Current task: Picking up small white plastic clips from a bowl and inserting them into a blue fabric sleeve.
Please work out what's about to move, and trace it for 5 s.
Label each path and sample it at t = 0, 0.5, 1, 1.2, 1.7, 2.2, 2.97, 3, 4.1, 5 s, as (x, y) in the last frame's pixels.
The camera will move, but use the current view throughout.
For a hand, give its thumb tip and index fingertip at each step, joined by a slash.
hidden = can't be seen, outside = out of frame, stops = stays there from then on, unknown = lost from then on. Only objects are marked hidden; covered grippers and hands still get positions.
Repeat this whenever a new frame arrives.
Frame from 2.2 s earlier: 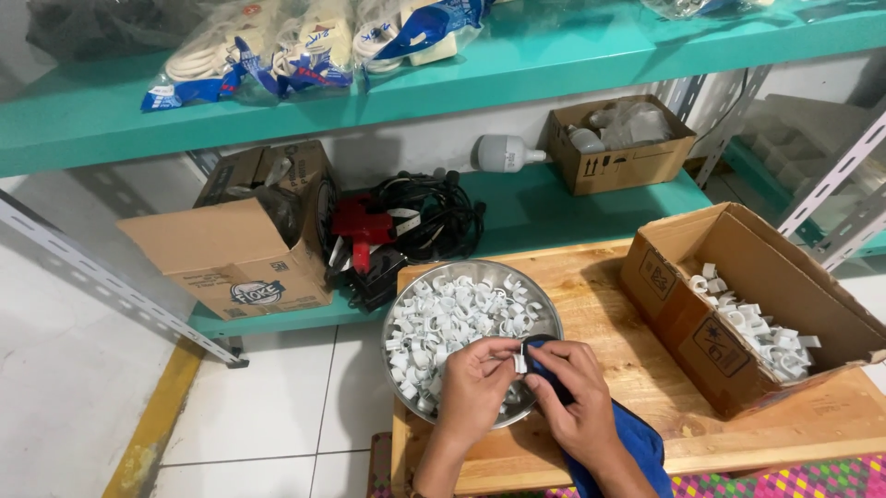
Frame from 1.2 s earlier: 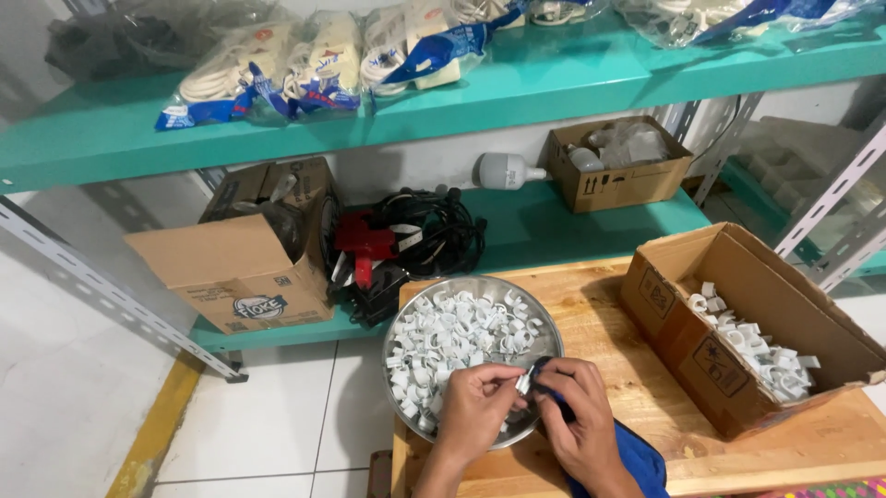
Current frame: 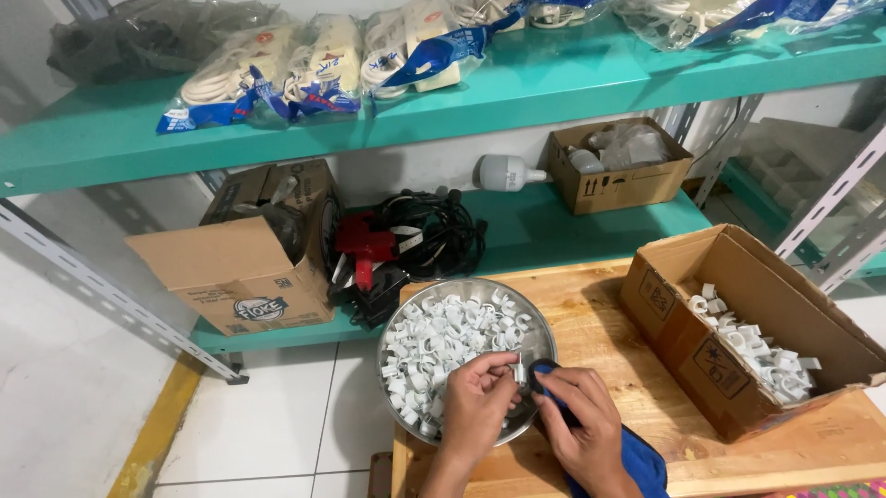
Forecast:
blue cloth with black trim: (627, 451) (630, 452) (629, 453) (628, 451) (626, 449) (630, 451) (632, 454) (631, 454) (633, 456) (723, 465)
left hand: (515, 379)/(521, 357) (519, 372)/(521, 363) (524, 373)/(526, 359) (528, 375)/(531, 364) (534, 376)/(542, 365) (531, 374)/(535, 371) (523, 365)/(525, 377) (522, 365)/(525, 377) (502, 355)/(509, 365) (741, 330)/(742, 344)
right hand: (538, 394)/(537, 377) (543, 388)/(545, 372) (544, 393)/(543, 377) (538, 395)/(539, 379) (546, 394)/(545, 385) (544, 392)/(547, 383) (548, 395)/(547, 385) (547, 396)/(546, 384) (549, 388)/(553, 375) (805, 376)/(798, 380)

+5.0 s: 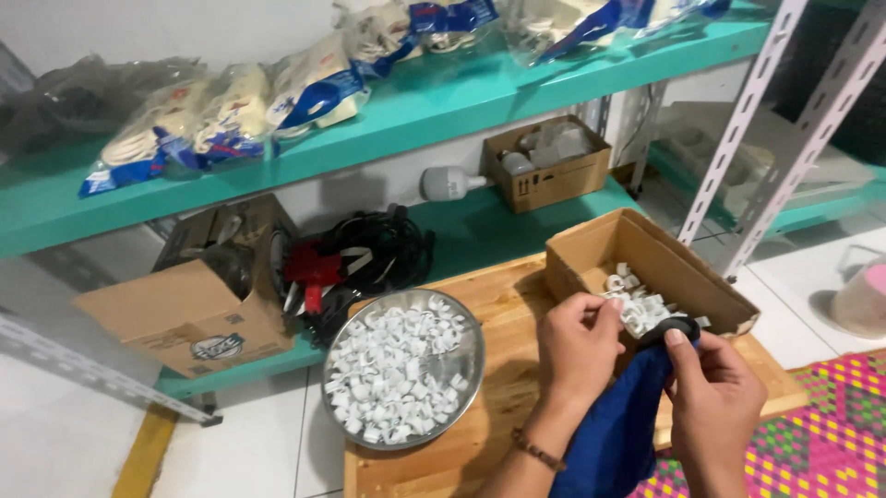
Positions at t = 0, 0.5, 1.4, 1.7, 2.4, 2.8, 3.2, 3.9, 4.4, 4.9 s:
blue cloth with black trim: (620, 422) (631, 420) (562, 425) (561, 424) (549, 422) (544, 422) (552, 424) stops
small white plastic clip: hidden hidden hidden (443, 355) (454, 359) (454, 361) (460, 366) (465, 369) (464, 363) (462, 361)
left hand: (616, 300)/(621, 313) (619, 332)/(625, 328) (432, 379)/(436, 385) (439, 354)/(443, 335) (450, 363)/(455, 348) (449, 365)/(458, 352) (456, 366)/(461, 352) (459, 368)/(466, 358) (467, 372)/(466, 353) (459, 370)/(465, 350)
right hand: (675, 332)/(673, 337) (647, 344)/(648, 341) (477, 382)/(481, 374) (475, 379)/(479, 371) (468, 382)/(466, 369) (462, 387)/(452, 369) (474, 373)/(467, 357) (474, 375)/(471, 360) (478, 375)/(477, 362) (479, 374)/(478, 365)

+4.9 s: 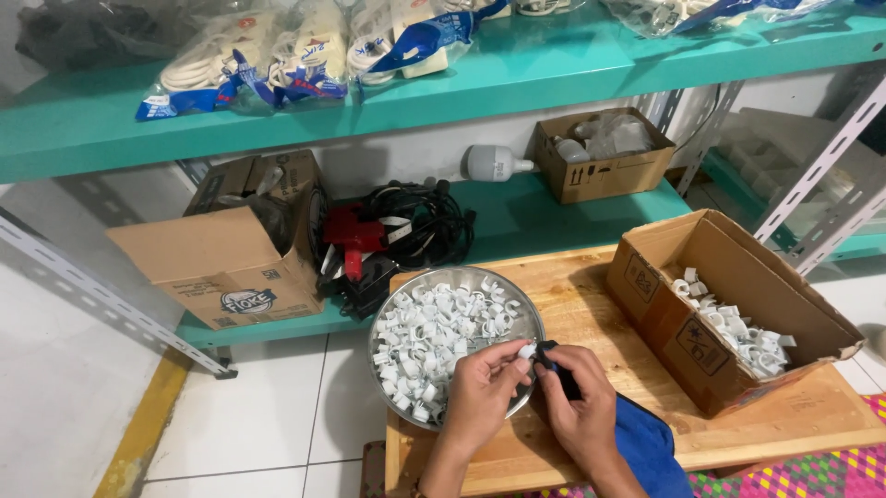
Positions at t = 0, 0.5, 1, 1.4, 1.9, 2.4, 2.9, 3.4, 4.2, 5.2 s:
blue cloth with black trim: (631, 432) (634, 432) (634, 433) (632, 429) (632, 431) (630, 428) (628, 428) (630, 428) (632, 428) (728, 442)
small white plastic clip: (527, 351) (529, 348) (529, 353) (521, 357) (524, 361) (513, 355) (521, 363) (527, 369) (522, 355) hidden
left hand: (526, 361)/(529, 340) (519, 354)/(535, 338) (519, 354)/(534, 337) (515, 357)/(527, 350) (518, 364)/(531, 358) (503, 357)/(513, 346) (515, 363)/(528, 353) (519, 368)/(533, 357) (523, 358)/(520, 346) (760, 335)/(753, 323)
right hand: (546, 367)/(545, 358) (554, 367)/(542, 352) (544, 365)/(543, 359) (539, 378)/(535, 372) (548, 375)/(541, 370) (545, 377)/(538, 369) (537, 382)/(532, 375) (546, 372)/(541, 370) (541, 371)/(540, 366) (811, 354)/(806, 351)

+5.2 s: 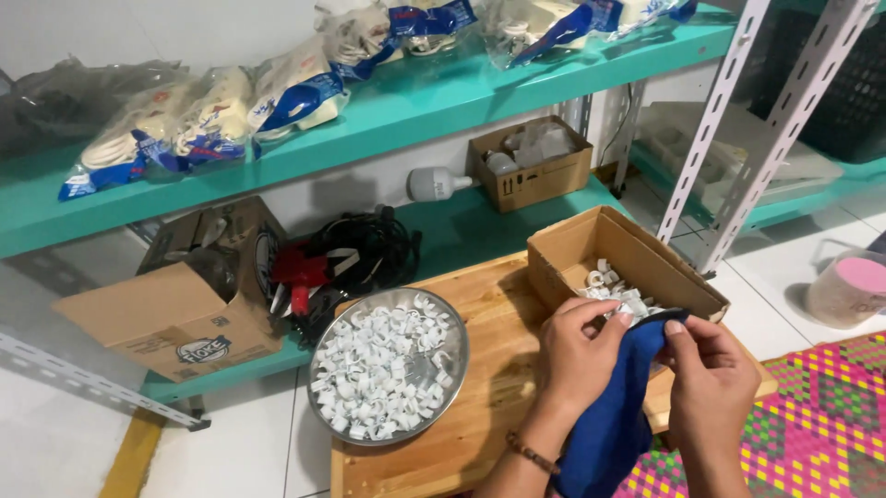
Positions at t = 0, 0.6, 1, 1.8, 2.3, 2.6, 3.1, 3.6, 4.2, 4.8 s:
blue cloth with black trim: (616, 412) (605, 403) (547, 435) (509, 436) (511, 437) (509, 436) (512, 436) (516, 434) (513, 435) (509, 433)
left hand: (623, 313)/(623, 303) (592, 336)/(602, 330) (447, 370)/(457, 360) (405, 394)/(419, 390) (409, 370)/(414, 350) (422, 380)/(426, 361) (425, 382)/(419, 372) (427, 381)/(433, 362) stops
right hand: (676, 323)/(675, 321) (619, 348)/(627, 337) (468, 369)/(465, 363) (425, 382)/(422, 380) (439, 378)/(441, 371) (434, 383)/(437, 371) (444, 373)/(446, 366) (451, 377)/(446, 369) (445, 376)/(440, 368) (436, 384)/(430, 378)

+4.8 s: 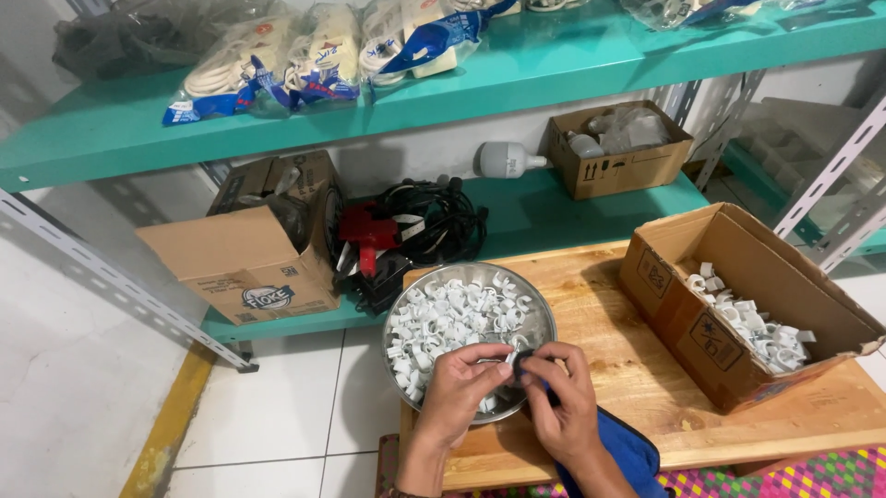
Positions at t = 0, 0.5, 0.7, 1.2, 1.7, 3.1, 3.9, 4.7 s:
right hand: (529, 373)/(522, 365) (527, 367)/(527, 355) (523, 370)/(518, 357) (526, 368)/(516, 351) (519, 370)/(513, 347) (520, 372)/(516, 355) (519, 378)/(512, 356) (525, 375)/(522, 366)

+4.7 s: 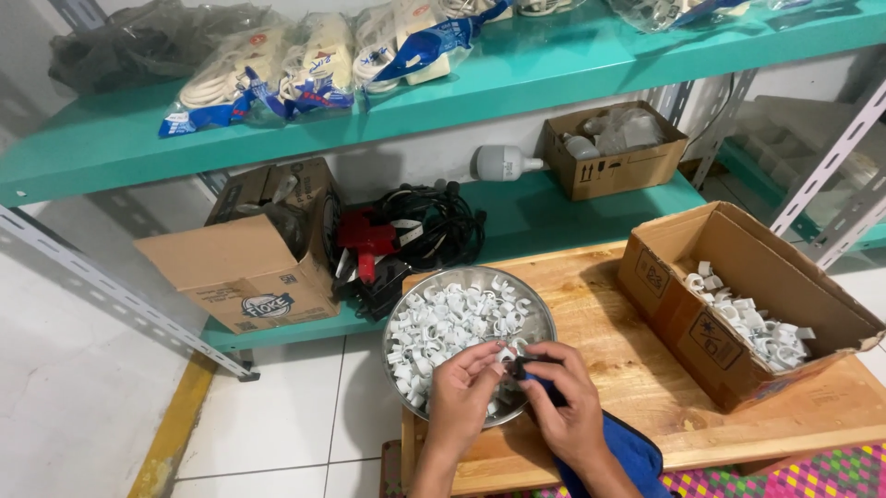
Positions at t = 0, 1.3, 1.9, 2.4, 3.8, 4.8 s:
blue cloth with black trim: (617, 441) (618, 441) (616, 440) (619, 442) (779, 411) (662, 438)
left hand: (501, 364)/(503, 341) (496, 358)/(495, 341) (503, 360)/(508, 354) (505, 357)/(510, 354) (791, 315)/(782, 302) (511, 348)/(514, 355)
right hand: (524, 379)/(522, 370) (526, 375)/(527, 367) (516, 383)/(515, 371) (530, 372)/(524, 371) (822, 339)/(826, 335) (580, 359)/(579, 357)

